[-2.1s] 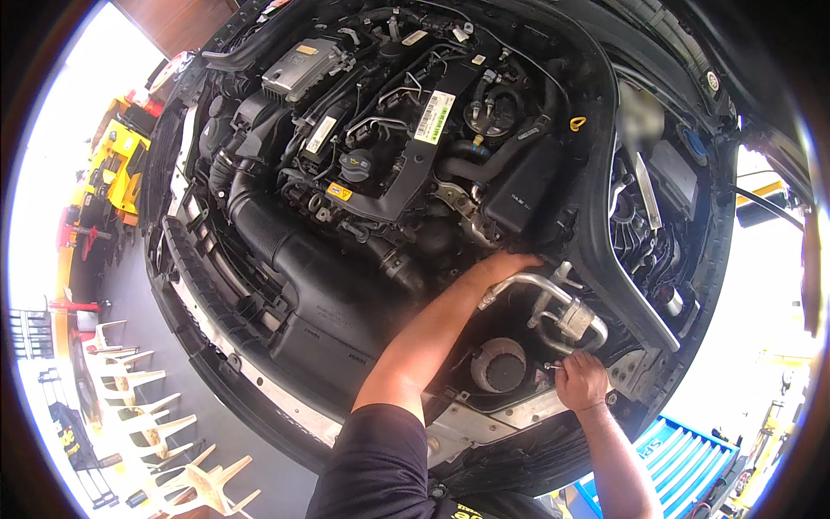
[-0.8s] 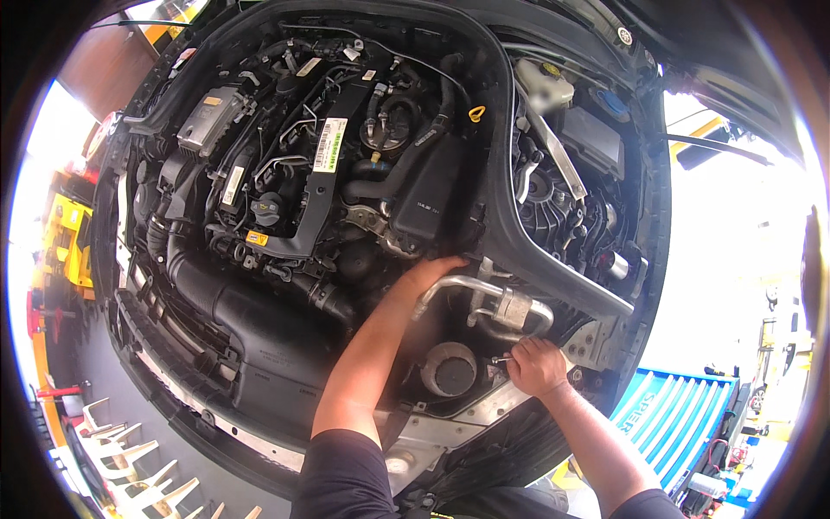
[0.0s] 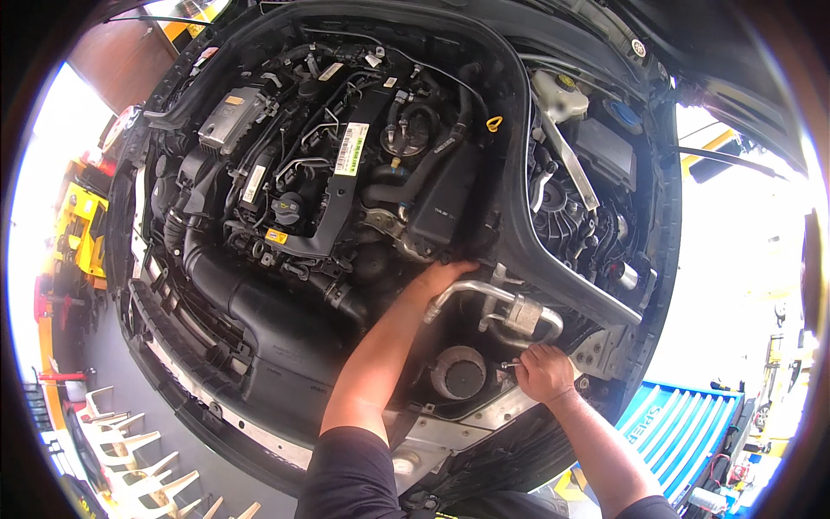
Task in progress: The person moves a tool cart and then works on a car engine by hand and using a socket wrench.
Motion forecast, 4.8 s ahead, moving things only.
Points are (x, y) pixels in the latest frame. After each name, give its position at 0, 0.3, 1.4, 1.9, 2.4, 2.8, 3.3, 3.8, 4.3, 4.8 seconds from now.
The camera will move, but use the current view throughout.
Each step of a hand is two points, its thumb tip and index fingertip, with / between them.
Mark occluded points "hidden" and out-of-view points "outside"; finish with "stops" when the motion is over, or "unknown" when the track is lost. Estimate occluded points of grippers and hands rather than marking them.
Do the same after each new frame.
small silver combination wrench: (511, 365) (512, 365) (511, 366) (508, 365) (513, 366) (508, 365) (502, 320) (495, 272) (485, 225) (476, 226)
left hand: (476, 264)/(474, 262) (475, 265)/(473, 263) (477, 262)/(475, 255) (471, 267)/(468, 267) (479, 263)/(479, 254) (476, 266)/(474, 260) (478, 281)/(481, 278) (482, 272)/(488, 268) stops
right hand: (518, 364)/(528, 363) (519, 364)/(528, 363) (519, 365)/(529, 364) (517, 365)/(526, 363) (520, 366)/(528, 363) (521, 364)/(528, 360) (539, 308)/(515, 286) (490, 222)/(492, 221) (503, 223)/(500, 222) (490, 210)/(486, 212)

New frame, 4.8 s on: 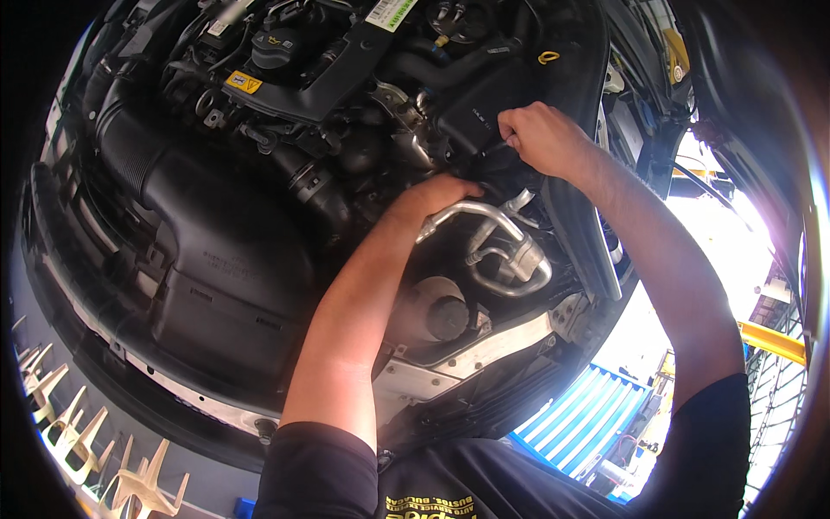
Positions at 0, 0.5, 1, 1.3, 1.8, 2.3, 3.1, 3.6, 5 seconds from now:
left hand: (481, 192)/(476, 195) (479, 196)/(474, 194) (484, 190)/(476, 197) (479, 190)/(473, 190) (483, 192)/(477, 194) (484, 189)/(477, 188) (475, 193)/(468, 180) (478, 198)/(471, 185) (468, 195)/(467, 190)
right hand: (520, 136)/(511, 136) (514, 143)/(505, 144) (510, 150)/(506, 152) (502, 156)/(502, 158) (508, 154)/(505, 155) (505, 154)/(500, 154) (506, 142)/(507, 147) (511, 131)/(511, 135) (478, 185)/(479, 190)

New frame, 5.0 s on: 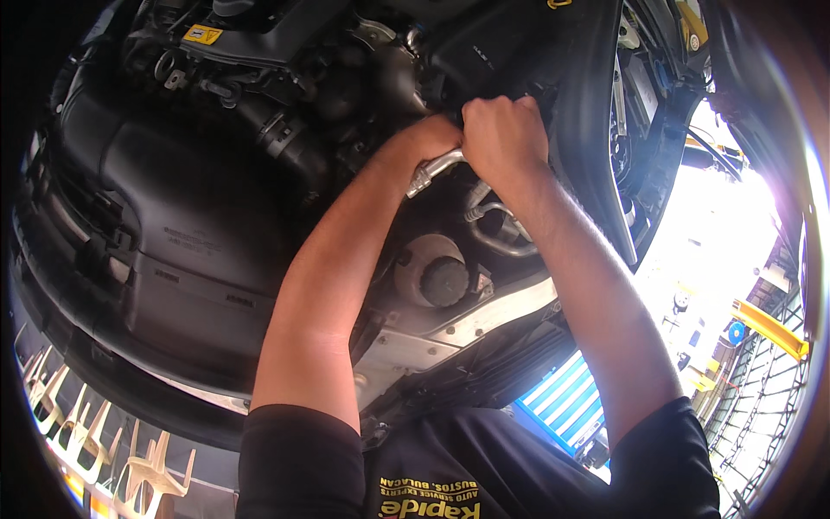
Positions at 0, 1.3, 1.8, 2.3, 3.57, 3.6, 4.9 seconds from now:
small silver combination wrench: hidden (592, 129) (623, 140) (624, 130) hidden hidden (536, 65)
left hand: (470, 146)/(469, 141) (451, 143)/(455, 149) (459, 144)/(462, 153) (462, 152)/(455, 166) (444, 143)/(443, 144) (440, 141)/(439, 142) (501, 104)/(503, 86)
right hand: (482, 134)/(483, 140) (595, 130)/(582, 105) (614, 130)/(606, 109) (626, 133)/(624, 117) (607, 146)/(606, 138) (606, 145)/(605, 137) (551, 52)/(543, 45)

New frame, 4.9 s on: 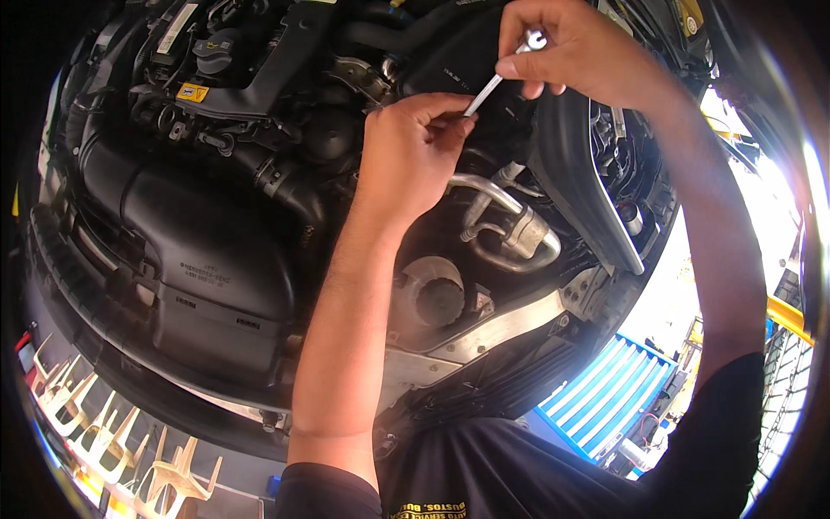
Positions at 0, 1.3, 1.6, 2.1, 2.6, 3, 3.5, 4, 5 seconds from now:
small silver combination wrench: (498, 78) (513, 98) (514, 94) (492, 115) hidden hidden hidden hidden hidden
left hand: (470, 125)/(471, 105) (456, 172)/(462, 171) (462, 171)/(468, 176) (460, 170)/(468, 173) (467, 164)/(471, 175) (474, 163)/(475, 176) (478, 161)/(476, 172) (475, 160)/(477, 169) (471, 163)/(473, 169)
right hand: (507, 63)/(500, 56) (517, 93)/(499, 88) (512, 90)/(501, 84) (500, 110)/(500, 110) (499, 109)/(500, 110) (501, 106)/(503, 107) (501, 108)/(504, 105) (506, 118)/(503, 111) (500, 111)/(505, 100)

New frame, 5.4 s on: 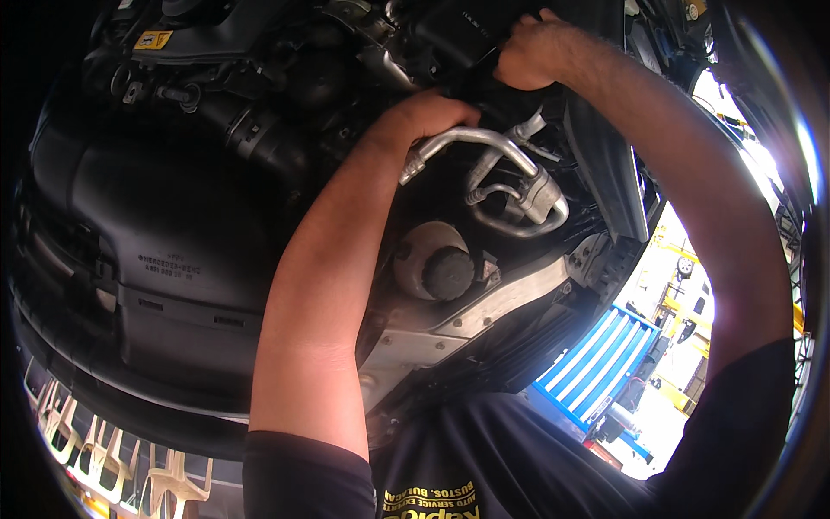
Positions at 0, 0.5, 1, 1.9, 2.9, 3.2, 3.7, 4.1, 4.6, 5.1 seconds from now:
left hand: (479, 119)/(474, 124) (477, 123)/(471, 123) (472, 119)/(468, 116) (451, 122)/(461, 117) (424, 125)/(426, 109) (424, 126)/(425, 125) (414, 124)/(410, 128) (406, 127)/(394, 124) (519, 158)/(502, 160) (511, 118)/(504, 92)
right hand: (507, 71)/(518, 57) (501, 70)/(511, 60) (519, 79)/(525, 61) (506, 129)/(470, 111) (641, 137)/(620, 118) (639, 118)/(623, 100) (594, 212)/(589, 203) (591, 215)/(585, 208) (539, 175)/(536, 124) (567, 94)/(567, 86)

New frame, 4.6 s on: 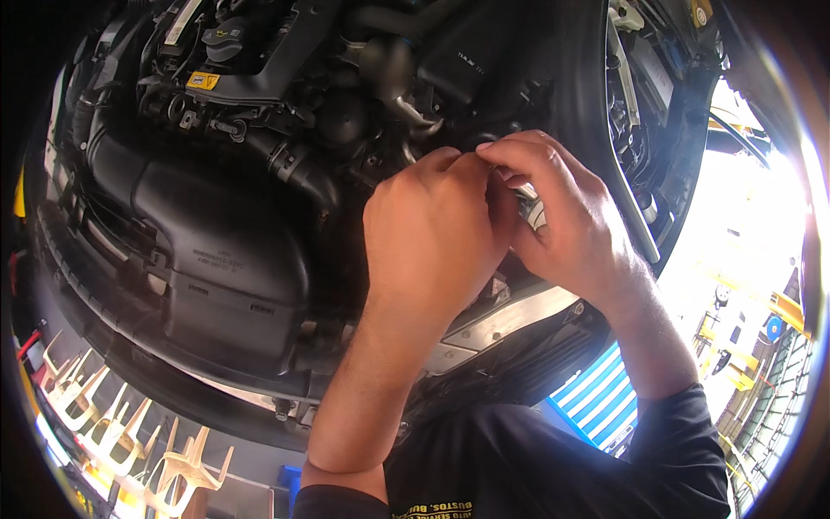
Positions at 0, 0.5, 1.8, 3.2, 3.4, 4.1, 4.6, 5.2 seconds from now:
small silver combination wrench: hidden (525, 131) (524, 92) hidden hidden hidden hidden hidden
left hand: (492, 184)/(477, 187) (496, 147)/(490, 123) (470, 153)/(478, 155) (487, 148)/(491, 154) (489, 150)/(492, 152) (488, 152)/(488, 154) (482, 154)/(485, 149) (455, 150)/(469, 145)
right hand: (511, 198)/(492, 155) (536, 121)/(539, 113) (518, 83)/(511, 81) (517, 87)/(512, 84) (516, 100)/(522, 85) (506, 108)/(528, 93) (505, 145)/(483, 128) (493, 166)/(475, 142)

